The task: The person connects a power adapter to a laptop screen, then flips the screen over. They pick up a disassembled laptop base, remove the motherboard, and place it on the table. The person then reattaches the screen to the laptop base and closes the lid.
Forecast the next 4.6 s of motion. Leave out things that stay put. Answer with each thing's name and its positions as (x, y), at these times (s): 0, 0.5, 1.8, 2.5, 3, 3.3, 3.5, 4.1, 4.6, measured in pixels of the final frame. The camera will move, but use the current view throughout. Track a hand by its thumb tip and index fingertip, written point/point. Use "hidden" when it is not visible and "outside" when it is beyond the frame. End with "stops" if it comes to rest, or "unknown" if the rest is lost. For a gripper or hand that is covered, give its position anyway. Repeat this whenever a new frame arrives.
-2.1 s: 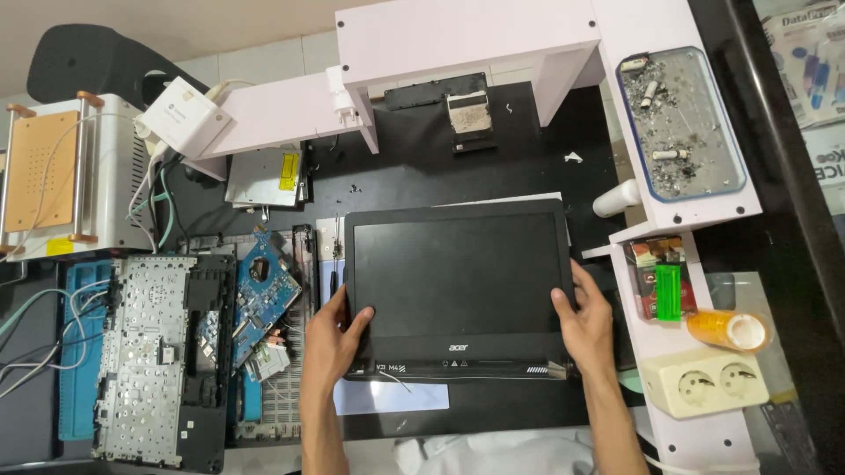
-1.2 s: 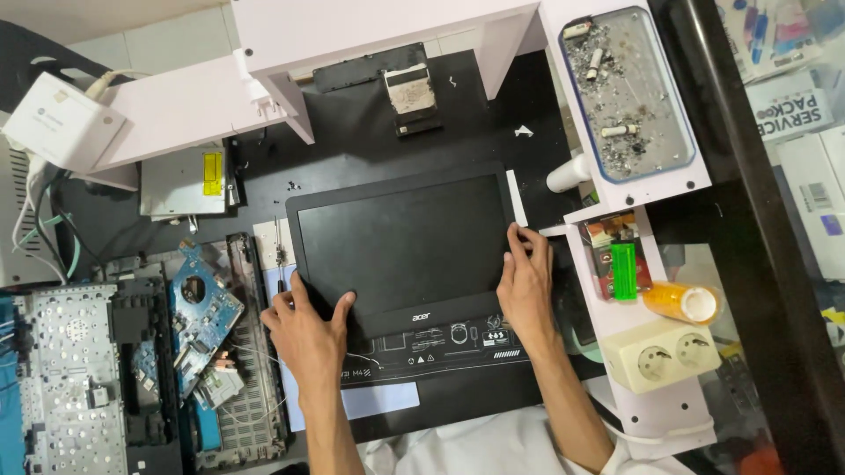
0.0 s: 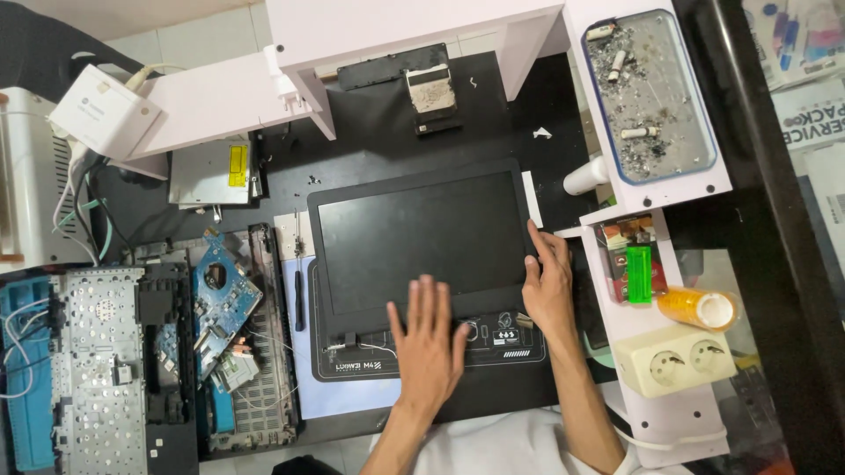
left hand: (463, 324)/(440, 283) (513, 369)/(514, 352) (365, 320)/(333, 297) (361, 318)/(332, 297) (355, 316)/(330, 297) (356, 320)/(331, 299) (357, 319)/(331, 295) (307, 311)/(290, 299) (305, 310)/(298, 309)
right hand: (529, 259)/(530, 222) (539, 259)/(533, 223) (529, 290)/(540, 257) (518, 306)/(534, 278) (530, 303)/(542, 280) (529, 301)/(538, 282) (529, 302)/(537, 282) (530, 300)/(535, 281) (508, 303)/(507, 294)

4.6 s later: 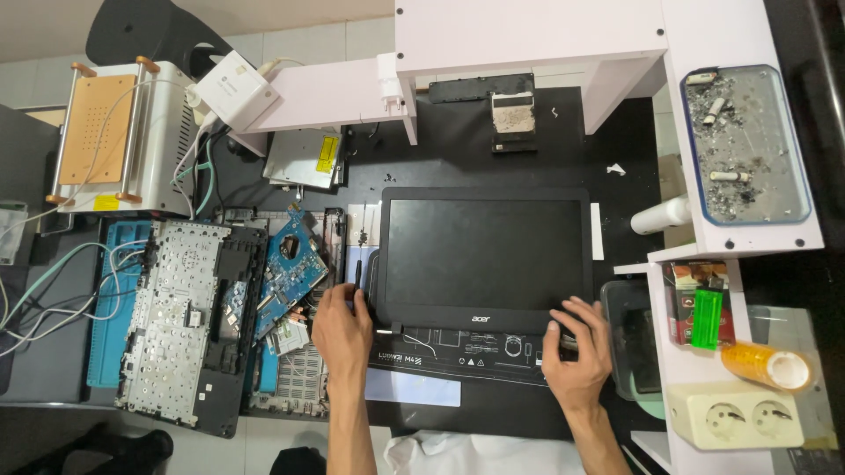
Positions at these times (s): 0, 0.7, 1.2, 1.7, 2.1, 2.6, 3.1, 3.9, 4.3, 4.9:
black-handled screwdriver: (358, 273) (358, 273) (358, 273) (357, 273) (396, 271) (420, 285) (421, 287) (375, 293) (413, 297) (369, 265)
left hand: (358, 291)/(350, 289) (360, 292)/(348, 284) (352, 286)/(341, 271) (357, 290)/(350, 282) (373, 293)/(372, 283) (397, 292)/(402, 286) (401, 291)/(406, 287) (342, 307)/(345, 305) (379, 306)/(382, 304) (357, 296)/(357, 294)
right hand: (554, 322)/(555, 311) (452, 332)/(441, 314) (446, 331)/(437, 312) (444, 332)/(436, 313) (444, 303)/(451, 261) (454, 286)/(453, 273) (457, 287)/(455, 280) (456, 284)/(458, 278) (453, 288)/(453, 282) (451, 292)/(459, 249)

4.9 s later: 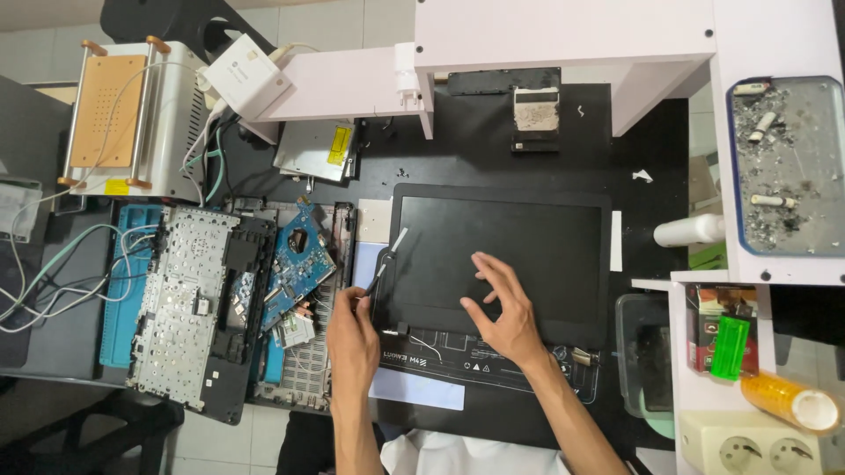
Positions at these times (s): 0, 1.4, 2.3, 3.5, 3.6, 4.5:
black-handled screwdriver: (380, 270) (358, 285) stops
blue motherboard: (297, 267) (299, 261) (311, 295) (304, 274) (303, 274) (188, 288)
left hand: (366, 299)/(367, 296) (309, 293)/(281, 270) (313, 330)/(317, 303) (318, 306)/(274, 286) (333, 322)/(283, 291) (195, 339)/(182, 322)
right hand: (464, 300)/(474, 256) (461, 298)/(457, 289) stops

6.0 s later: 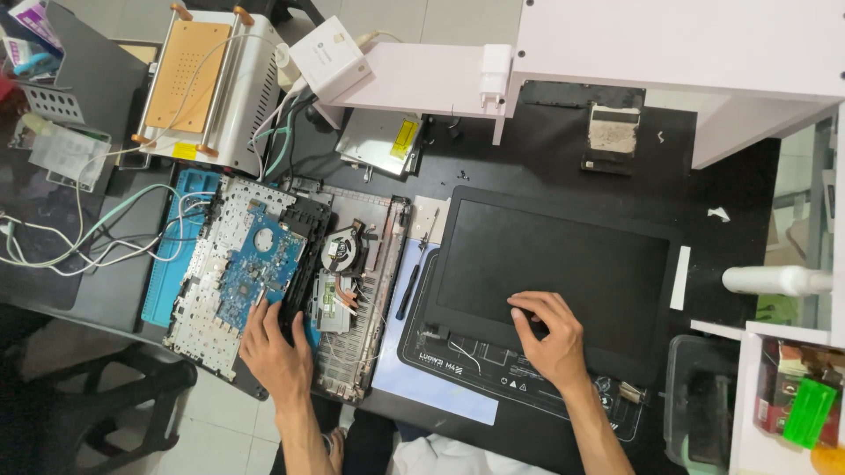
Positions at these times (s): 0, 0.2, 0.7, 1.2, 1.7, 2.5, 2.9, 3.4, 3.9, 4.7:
blue motherboard: (260, 270) (261, 270) (261, 270) (261, 269) (261, 270) (252, 269) (238, 266) (248, 268) (243, 261) (243, 261)
laptop keyboard panel with silver backplate: (248, 286) (248, 286) (248, 286) (248, 286) (248, 286) (241, 286) (231, 284) (241, 285) (238, 275) (238, 275)
left hand: (297, 314)/(275, 304) (296, 315)/(275, 304) (296, 313)/(275, 303) (298, 313)/(276, 302) (298, 314)/(276, 302) (279, 315)/(256, 302) (263, 315)/(240, 300) (285, 312)/(262, 297) (309, 314)/(295, 303) (344, 318)/(303, 297)
right hand: (516, 310)/(513, 299) (516, 310)/(514, 300) (516, 309)/(513, 299) (515, 309)/(511, 299) (516, 309)/(512, 299) (515, 309)/(511, 300) (508, 298)/(505, 286) (429, 291)/(425, 278) (346, 269)/(337, 227) (366, 273)/(346, 238)

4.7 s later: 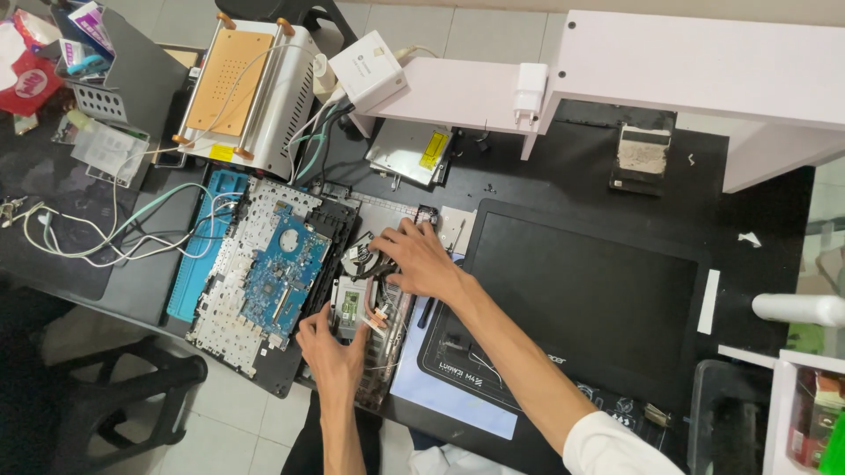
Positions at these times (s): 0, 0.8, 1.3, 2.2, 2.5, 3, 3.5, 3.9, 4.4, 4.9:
cooling fan with copper heat pipe: (364, 260) (367, 265) (373, 264) (375, 263) (378, 264) (384, 263) (387, 259) (369, 249) (299, 253) (298, 250)
silver hard drive with green label: (354, 306) (363, 311) (339, 306) (348, 305) (351, 305) (356, 303) (357, 298) (326, 284) (254, 282) (261, 282)
left hand: (367, 328)/(328, 304) (365, 319)/(347, 308) (337, 310)/(331, 300) (349, 310)/(340, 305) (356, 310)/(339, 300) (358, 308)/(342, 301) (361, 304)/(348, 296) (329, 298)/(314, 291) (258, 291)/(240, 286) (251, 287)/(237, 276)
right hand: (392, 284)/(375, 249) (403, 274)/(379, 258) (397, 273)/(375, 255) (393, 280)/(369, 239) (395, 279)/(376, 247) (392, 277)/(388, 247) (393, 276)/(384, 251) (379, 261)/(361, 235) (306, 264)/(290, 221) (338, 243)/(326, 212)

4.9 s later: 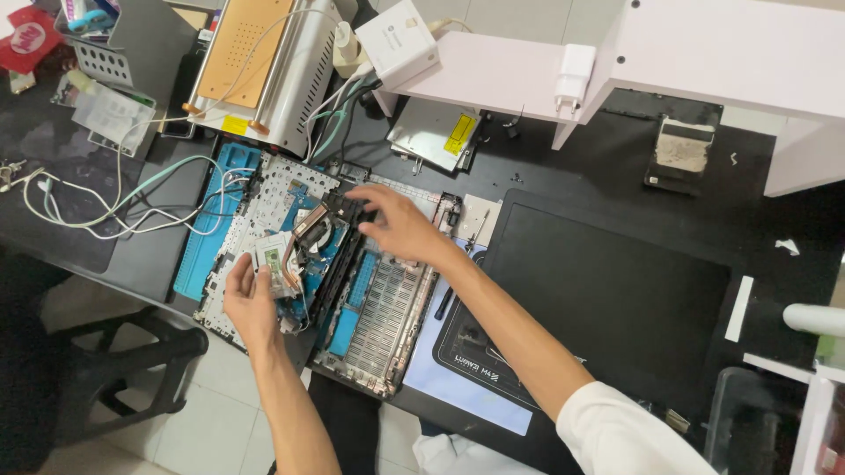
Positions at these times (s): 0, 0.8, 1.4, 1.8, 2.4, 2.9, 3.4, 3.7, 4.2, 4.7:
blue motherboard: (302, 255) (302, 255) (302, 255) (302, 255) (302, 255) (302, 255) (302, 255) (302, 255) (310, 260) (321, 274)
laptop keyboard panel with silver backplate: (283, 261) (283, 261) (290, 268) (288, 270) (287, 272) (291, 273) (290, 271) (287, 269) (295, 271) (307, 272)
silver hard drive with green label: (276, 263) (281, 267) (281, 267) (281, 267) (281, 267) (281, 267) (281, 267) (281, 267) (282, 269) (287, 283)
laptop bottom case with vents: (379, 284) (386, 287) (386, 302) (388, 310) (394, 308) (403, 303) stops
left hand: (265, 268)/(251, 255) (330, 308)/(295, 281) (323, 334)/(289, 285) (314, 340)/(291, 288) (310, 362)/(298, 290) (314, 354)/(301, 285) (317, 353)/(311, 290) (317, 353)/(308, 292) (320, 358)/(306, 295) (332, 322)/(293, 285)
right hand: (360, 229)/(348, 195) (452, 207)/(452, 191) (462, 246)/(456, 224) (471, 270)/(464, 242) (482, 277)/(476, 247) (492, 269)/(489, 247) (372, 251)/(377, 227) (359, 254)/(367, 239) (329, 265)/(325, 259) (348, 275)/(341, 267)

